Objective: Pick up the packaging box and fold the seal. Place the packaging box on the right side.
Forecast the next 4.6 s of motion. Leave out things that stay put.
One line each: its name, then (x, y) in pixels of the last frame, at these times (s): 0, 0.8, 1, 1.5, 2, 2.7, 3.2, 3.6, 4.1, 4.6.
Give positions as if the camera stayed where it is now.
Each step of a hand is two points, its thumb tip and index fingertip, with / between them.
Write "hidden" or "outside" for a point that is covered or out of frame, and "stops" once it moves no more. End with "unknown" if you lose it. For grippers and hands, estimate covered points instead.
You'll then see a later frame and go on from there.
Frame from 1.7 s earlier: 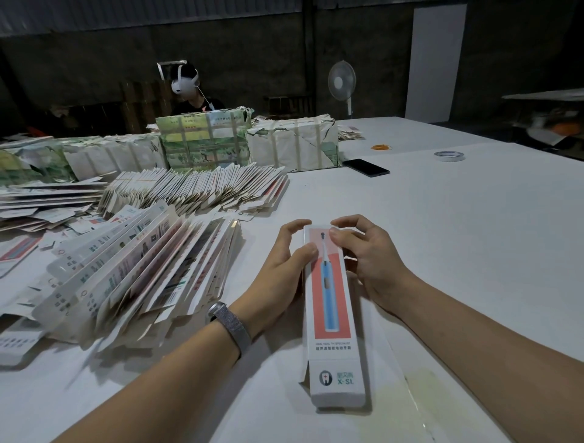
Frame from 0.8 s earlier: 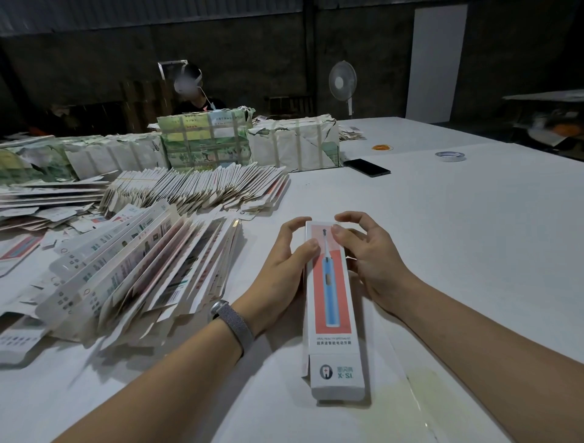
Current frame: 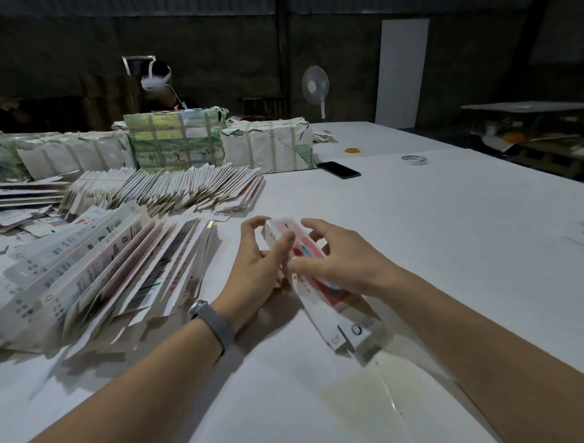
white and red toothbrush box: (321, 285) outside outside outside hidden hidden hidden hidden hidden hidden
white and red toothbrush box: hidden hidden hidden hidden hidden hidden (255, 154) (276, 249) (291, 257) (286, 260)
left hand: (292, 234)/(275, 224) (271, 248)/(274, 248) (287, 244)/(290, 239) (283, 251)/(293, 245) (203, 241)/(195, 221) (206, 236)/(216, 220) (226, 160)/(239, 152) (242, 198)/(236, 183) (276, 224)/(273, 212) (289, 223)/(306, 226)
right hand: (286, 259)/(292, 224) outside outside (330, 248)/(326, 236) (290, 257)/(283, 256) (289, 258)/(281, 260) (277, 243)/(279, 226) (290, 222)/(277, 235) (299, 221)/(286, 214) (287, 224)/(289, 194)

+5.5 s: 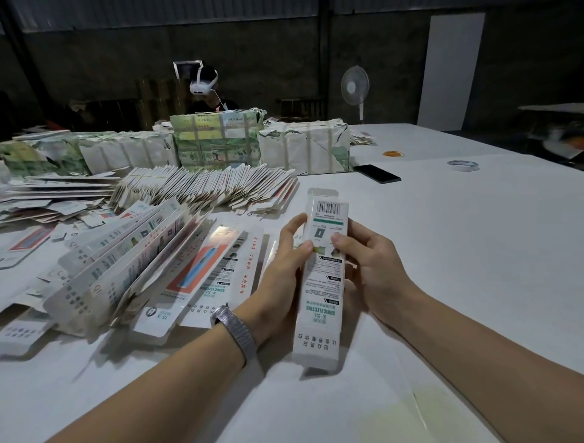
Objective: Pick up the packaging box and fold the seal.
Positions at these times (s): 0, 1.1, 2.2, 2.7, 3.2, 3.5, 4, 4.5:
white and red toothbrush box: (322, 279) (338, 296) (339, 302) (345, 308) (343, 306) (342, 309) stops
left hand: (313, 244)/(310, 214) (317, 234)/(306, 217) (317, 240)/(312, 223) (322, 245)/(319, 226) (324, 245)/(319, 226) (326, 247)/(310, 222) (330, 249)/(318, 223) (332, 251)/(321, 224)
right hand: (330, 236)/(320, 219) (331, 245)/(315, 226) (330, 241)/(317, 219) (335, 240)/(322, 226) (335, 243)/(333, 224) (336, 243)/(341, 223) (337, 244)/(339, 215) (335, 243)/(327, 221)

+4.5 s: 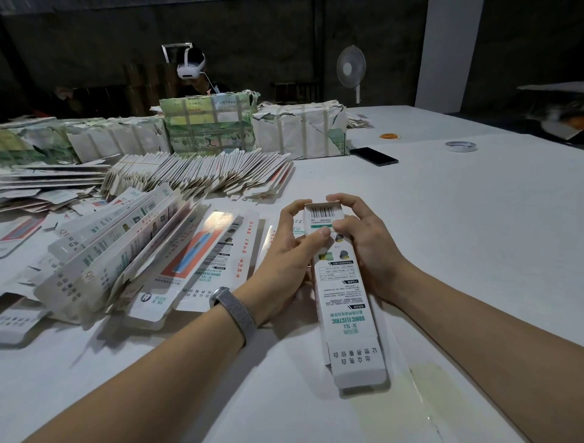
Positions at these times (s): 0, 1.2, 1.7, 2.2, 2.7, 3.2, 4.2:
white and red toothbrush box: (342, 292) (350, 301) (338, 296) (324, 294) (323, 297) (325, 302) (336, 294)
left hand: (329, 233)/(317, 205) (333, 236)/(332, 224) (335, 237)/(329, 211) (329, 244)/(335, 216) (328, 248)/(335, 219) (325, 249)/(331, 206) (320, 241)/(316, 206)
right hand: (331, 225)/(323, 201) (333, 216)/(335, 216) (342, 216)/(346, 216) (338, 213)/(337, 217) (344, 212)/(342, 215) (341, 204)/(325, 220) (332, 212)/(335, 210)

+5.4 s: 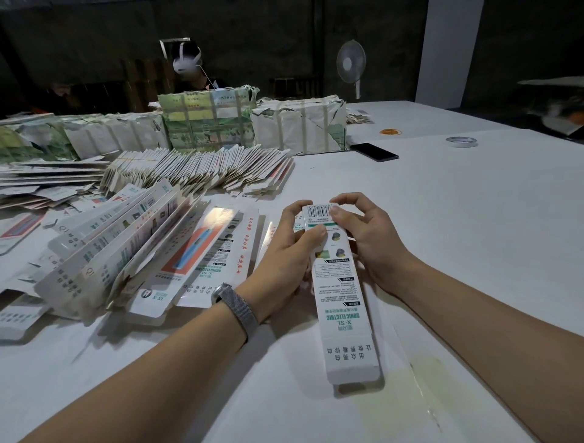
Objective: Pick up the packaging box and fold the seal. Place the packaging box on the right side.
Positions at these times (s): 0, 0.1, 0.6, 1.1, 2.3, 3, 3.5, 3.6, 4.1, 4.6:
white and red toothbrush box: (338, 289) (338, 288) (351, 281) (388, 233) outside hidden hidden hidden hidden hidden
white and red toothbrush box: (272, 237) (272, 237) (272, 237) (272, 237) (272, 237) (285, 259) (312, 213) (332, 224) (348, 234) (336, 234)
left hand: (323, 227)/(316, 206) (323, 225)/(315, 203) (323, 222)/(310, 210) (321, 211)/(300, 204) (334, 237)/(341, 233) (308, 255)/(282, 250) (276, 191)/(283, 164) (295, 219)/(299, 192) (318, 229)/(330, 214) (338, 222)/(313, 208)
right hand: (331, 207)/(331, 206) (331, 207)/(331, 206) (334, 205)/(334, 196) (365, 242)/(360, 192) (415, 224)/(414, 217) (339, 234)/(330, 233) (342, 205)/(332, 210) (356, 195)/(336, 207) (350, 191)/(330, 183) (334, 198)/(330, 176)

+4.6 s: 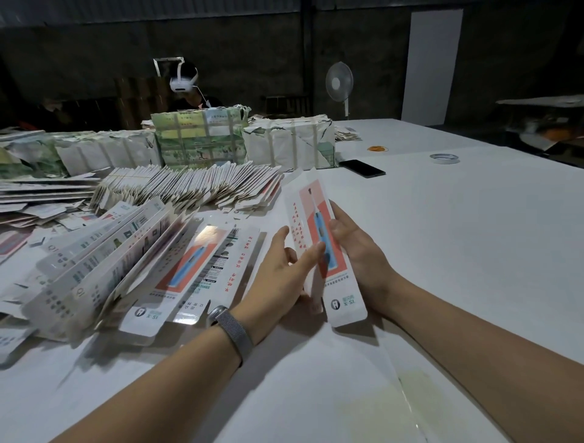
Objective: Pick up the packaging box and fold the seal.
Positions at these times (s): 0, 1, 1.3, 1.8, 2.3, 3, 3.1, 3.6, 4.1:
white and red toothbrush box: (324, 251) (329, 268) (318, 276) (316, 291) (330, 300) (331, 311) stops
left hand: (326, 238)/(303, 224) (312, 235)/(314, 238) (302, 228)/(309, 230) (291, 222)/(282, 205) (300, 229)/(297, 222) (312, 237)/(307, 230) (311, 236)/(300, 225) (315, 237)/(305, 230) (308, 233)/(306, 227)
right hand: (323, 215)/(318, 194) (331, 215)/(333, 198) (315, 226)/(320, 199) (304, 239)/(312, 202) (313, 239)/(311, 214) (324, 233)/(329, 229) (324, 234)/(328, 228) (321, 236)/(320, 220) (319, 235)/(313, 231)

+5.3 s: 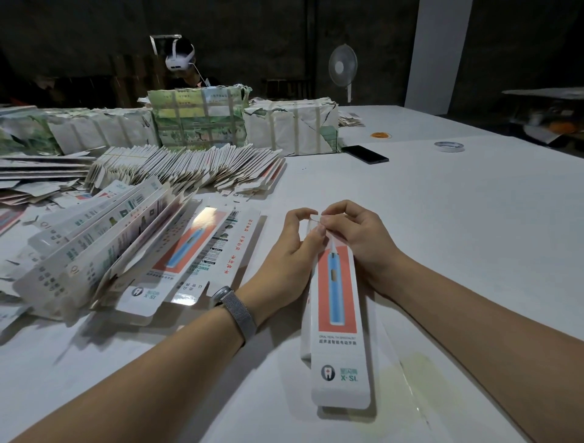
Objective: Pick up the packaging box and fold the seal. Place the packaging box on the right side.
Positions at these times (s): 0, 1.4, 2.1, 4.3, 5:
white and red toothbrush box: (336, 306) (330, 313) (330, 296) outside hidden
left hand: (322, 224)/(318, 216) (322, 229)/(323, 216) (304, 216)/(302, 207) (318, 249)/(333, 246) (295, 239)/(305, 222)
right hand: (323, 214)/(322, 220) (331, 221)/(326, 224) (321, 212)/(326, 209) outside (325, 243)/(313, 238)

